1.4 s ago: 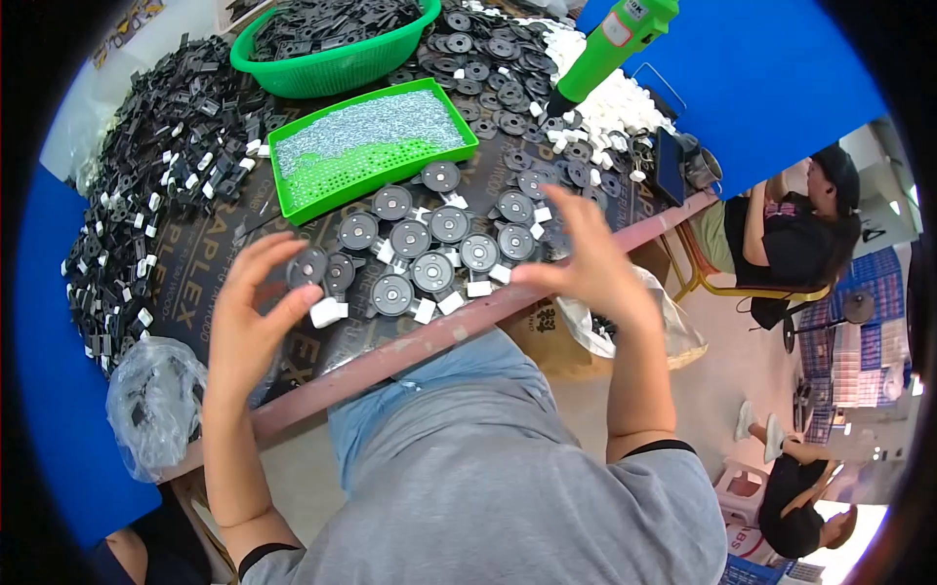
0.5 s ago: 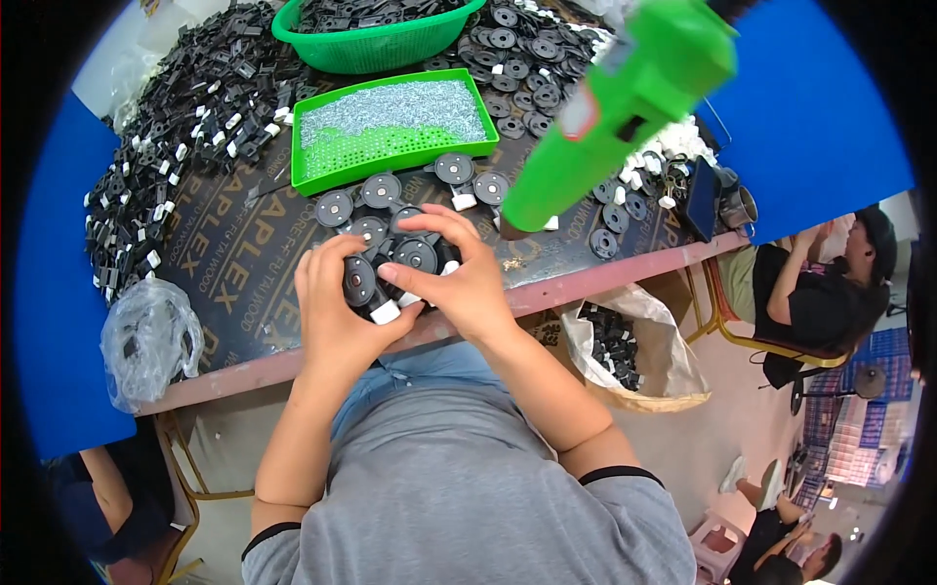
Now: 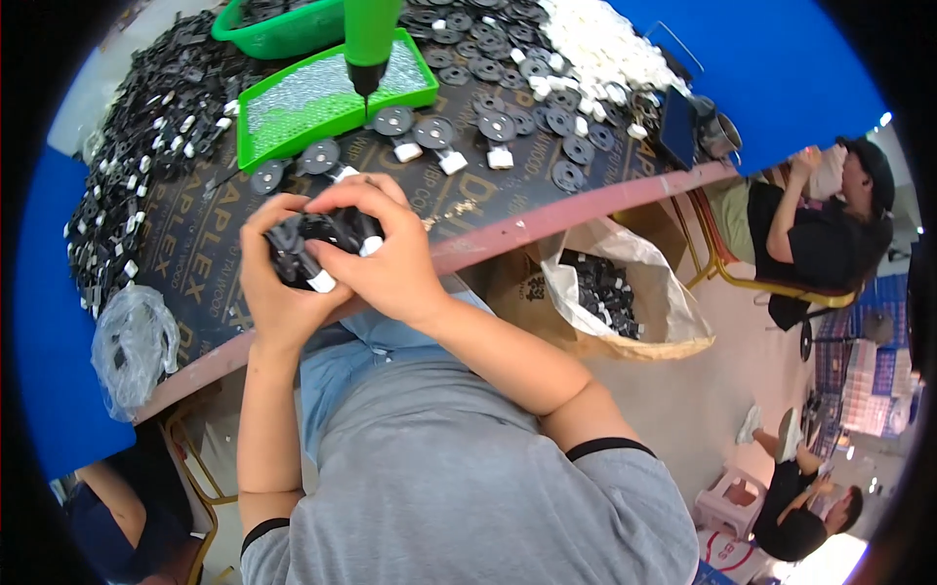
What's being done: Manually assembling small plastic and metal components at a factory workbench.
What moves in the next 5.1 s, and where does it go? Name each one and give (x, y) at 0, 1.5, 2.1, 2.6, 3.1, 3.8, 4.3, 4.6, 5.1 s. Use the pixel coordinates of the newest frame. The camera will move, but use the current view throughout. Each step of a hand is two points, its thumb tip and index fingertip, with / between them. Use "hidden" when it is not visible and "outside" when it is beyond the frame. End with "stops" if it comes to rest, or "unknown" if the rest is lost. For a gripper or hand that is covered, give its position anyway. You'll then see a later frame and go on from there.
bunch of black wheel assemblies: (395, 143) (319, 189) (324, 181) (330, 182) (293, 208) (605, 287) hidden hidden hidden
left hand: (347, 262)/(291, 210) (337, 263)/(267, 163) (334, 233)/(296, 157) (348, 201)/(310, 143) (334, 289)/(219, 183) (590, 312)/(594, 257) (462, 401)/(484, 336) (101, 206)/(77, 221) (117, 242)/(94, 240)
right hand: (320, 249)/(320, 212) (340, 171)/(384, 105) (319, 196)/(344, 152) (332, 164)/(348, 156) (338, 217)/(325, 169) (621, 305)/(624, 303) (531, 333)/(518, 305) (335, 319)/(312, 293) (255, 197)/(260, 209)

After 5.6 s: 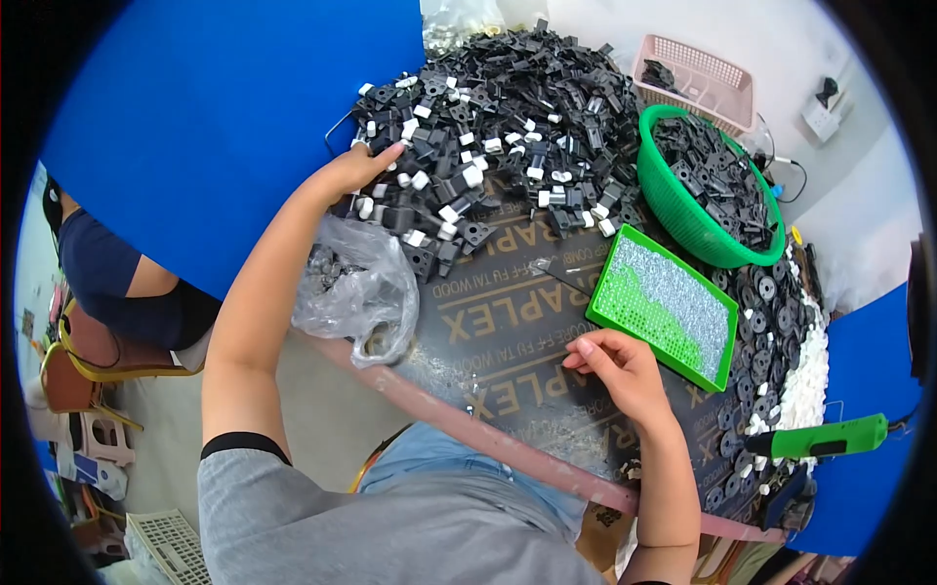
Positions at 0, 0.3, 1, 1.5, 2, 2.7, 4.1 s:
black bracket with white tip: hidden hidden hidden (575, 416) (622, 399) hidden (670, 447)
left hand: (403, 146)/(373, 155) (437, 141)/(412, 150) (438, 314)/(437, 268) (470, 300)/(468, 234) (534, 363)/(541, 310) (513, 360)/(518, 327) (623, 364)/(623, 343)
right hand: (585, 343)/(570, 349) (590, 339)/(576, 345) (521, 396)/(528, 327) (577, 429)/(581, 396) (621, 417)/(640, 400) (569, 404)/(589, 373) (664, 458)/(692, 443)

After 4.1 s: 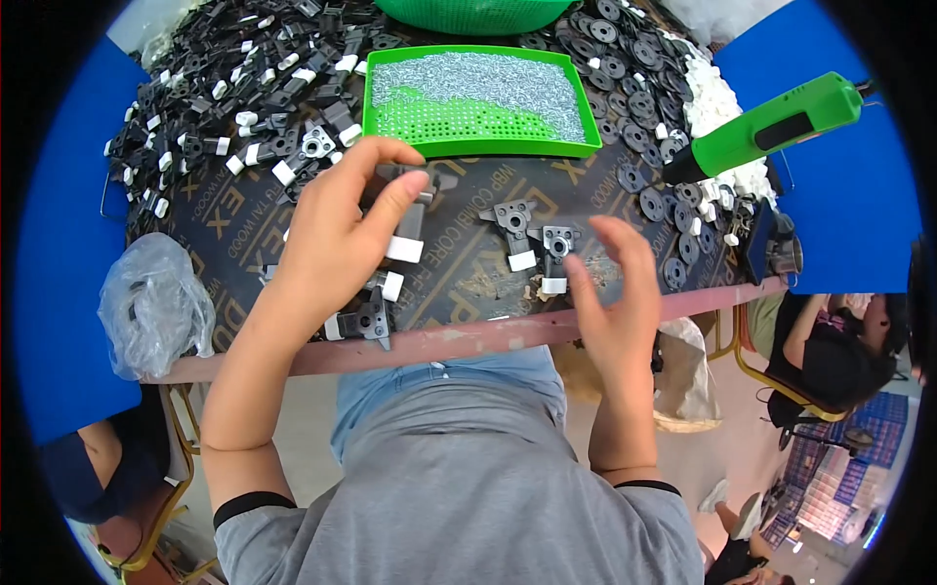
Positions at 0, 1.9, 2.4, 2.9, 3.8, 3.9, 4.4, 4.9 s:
black bracket with white tip: hidden hidden hidden hidden hidden hidden (376, 182) (401, 219)
black bracket with white tip: (360, 323) (393, 293) (402, 275) (391, 292) stops
black bracket with white tip: hidden (314, 249) (314, 249) (306, 225) (309, 264) stops
left hand: (419, 186)/(411, 164) (392, 304)/(368, 294) (413, 319)/(409, 298) (321, 283)/(326, 245) (271, 171)/(250, 139) (237, 6)/(214, 1) (314, 189)/(318, 146) (344, 210)/(365, 172)
right hand: (570, 261)/(593, 226) (405, 233)/(382, 199) (445, 176)/(443, 174) (331, 212)/(313, 183) (382, 235)/(336, 211) (375, 228)/(332, 214) (454, 135)/(457, 113) (411, 194)/(419, 157)

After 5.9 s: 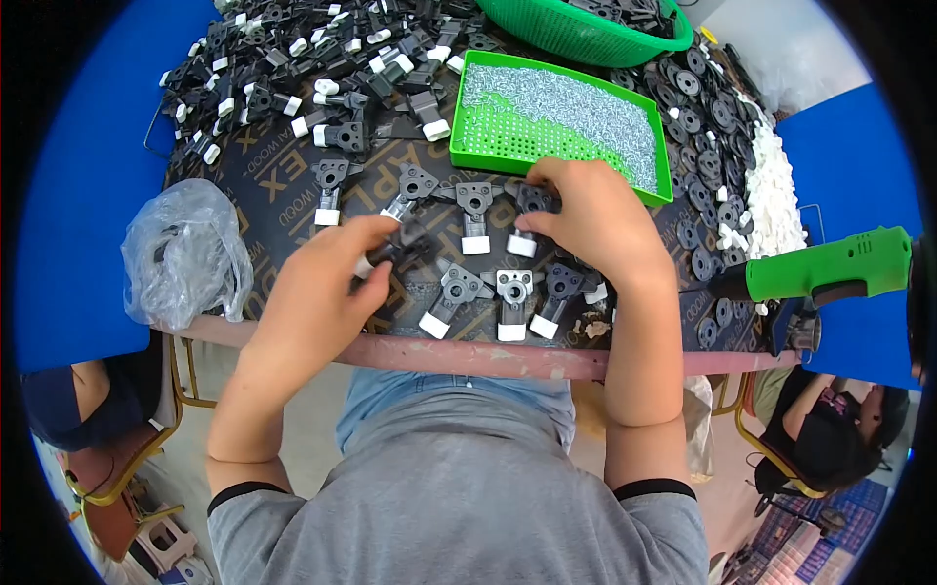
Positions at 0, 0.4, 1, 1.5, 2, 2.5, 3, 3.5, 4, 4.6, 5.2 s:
black bracket with white tip: (624, 289) (624, 289) (640, 302) (650, 311) (649, 317) (652, 310) (644, 256) (643, 239) (641, 247) stops
black bracket with white tip: (555, 298) (555, 298) (555, 298) (555, 298) (555, 298) (555, 298) (555, 298) (600, 304) (587, 310) (604, 310) (608, 309)
black bracket with white tip: (389, 253) (412, 270) stops
black bracket with white tip: (321, 280) (321, 280) (321, 280) (323, 281) (346, 285) (344, 284) (344, 284) (344, 284) (355, 287) (364, 295) (364, 295)
black bracket with white tip: (340, 136) (340, 136) (340, 136) (340, 136) (340, 136) (340, 136) (340, 136) (340, 136) (340, 136) (335, 130) (313, 205)
left hand: (381, 275)/(390, 238) (403, 289)/(384, 288) (546, 372)/(575, 306) (320, 301)/(298, 277) (329, 274)/(305, 271) (336, 219)/(305, 189) (503, 344)/(527, 297) (556, 355)/(588, 316) (362, 297)/(332, 261) (329, 146)/(322, 122) (324, 247)/(296, 217)
right hand: (525, 222)/(540, 187) (612, 198)/(620, 168) (617, 263)/(634, 235) (640, 283)/(656, 256) (635, 309)/(655, 272) (642, 325)/(656, 278) (626, 257)/(663, 231) (641, 258)/(656, 243) (573, 334)/(587, 296) (618, 329)/(619, 314) (618, 333)/(616, 320)

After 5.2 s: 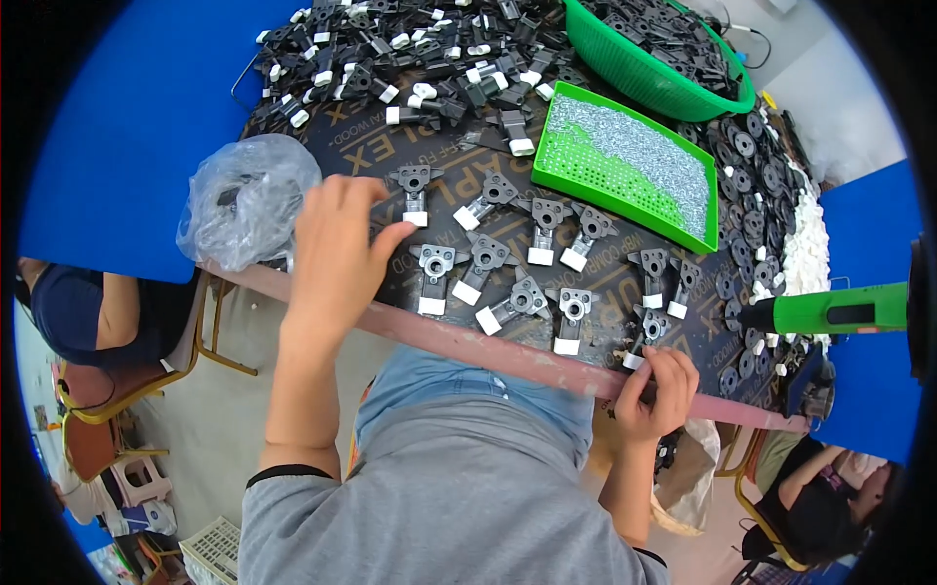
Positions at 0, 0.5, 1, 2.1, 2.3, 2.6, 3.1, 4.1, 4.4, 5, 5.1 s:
black bracket with white tip: (414, 193) (414, 193) (414, 193) (414, 193) (414, 193) (414, 193) (414, 193) (414, 193) (419, 183) (442, 183) (442, 183)
black bracket with white tip: (397, 182) (370, 247) stops
black bracket with white tip: hidden hidden hidden (446, 110) (437, 102) (385, 175) stops
black bracket with white tip: hidden hidden hidden hidden hidden (354, 145) (345, 153) (341, 160) (360, 166) (349, 176) (349, 176)
left hand: (397, 228)/(379, 193) (484, 283)/(514, 244) (506, 329)/(492, 306) (433, 123)/(451, 98) (425, 118)/(434, 97) (357, 159)/(358, 135) (344, 173)/(343, 159) (351, 215)/(349, 181) (352, 202)/(351, 168) (436, 254)/(402, 198) (437, 252)/(402, 196)
right hand: (649, 362)/(650, 349) (628, 360)/(639, 344) (596, 355)/(617, 321) (655, 358)/(662, 347) (655, 358)/(662, 348) (658, 360)/(662, 350) (663, 362)/(666, 352) (461, 201)/(457, 159) (462, 180)/(449, 154) (502, 156)/(486, 141) (496, 155)/(483, 145)

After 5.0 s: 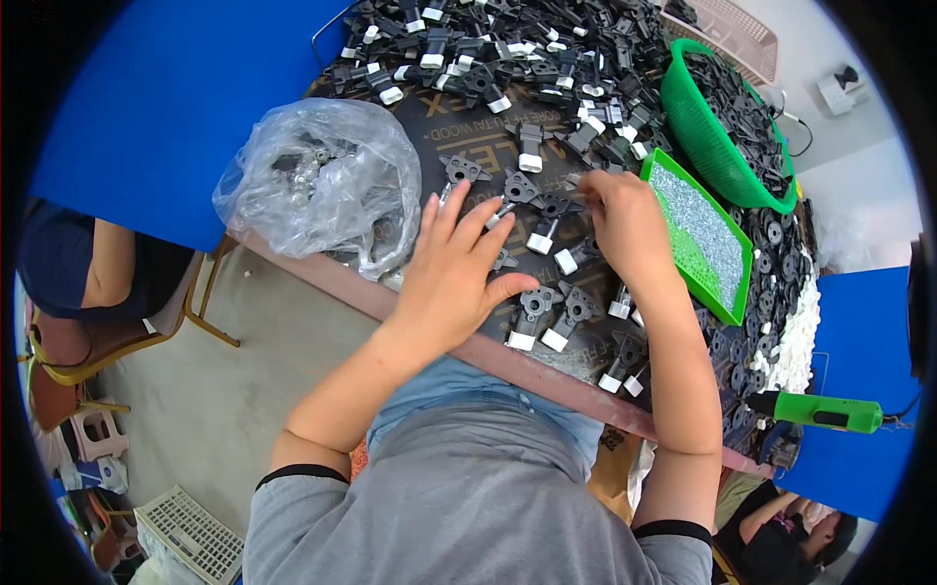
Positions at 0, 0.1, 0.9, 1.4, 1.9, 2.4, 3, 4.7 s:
handful of small metal rings: hidden hidden hidden (333, 171) (298, 149) (445, 246) (649, 400) (668, 436)
left hand: (531, 288)/(503, 222) (532, 287)/(504, 220) (441, 236)/(435, 198) (337, 179)/(346, 163) (292, 143)/(295, 134) (269, 150)/(281, 121) (660, 401)/(671, 383) (664, 440)/(666, 441)
right hand: (597, 205)/(586, 186) (594, 204)/(584, 190) (595, 221)/(579, 182) (595, 214)/(591, 192) (694, 347)/(695, 334) (683, 376)/(685, 364) (690, 404)/(703, 389) (668, 448)/(683, 432)

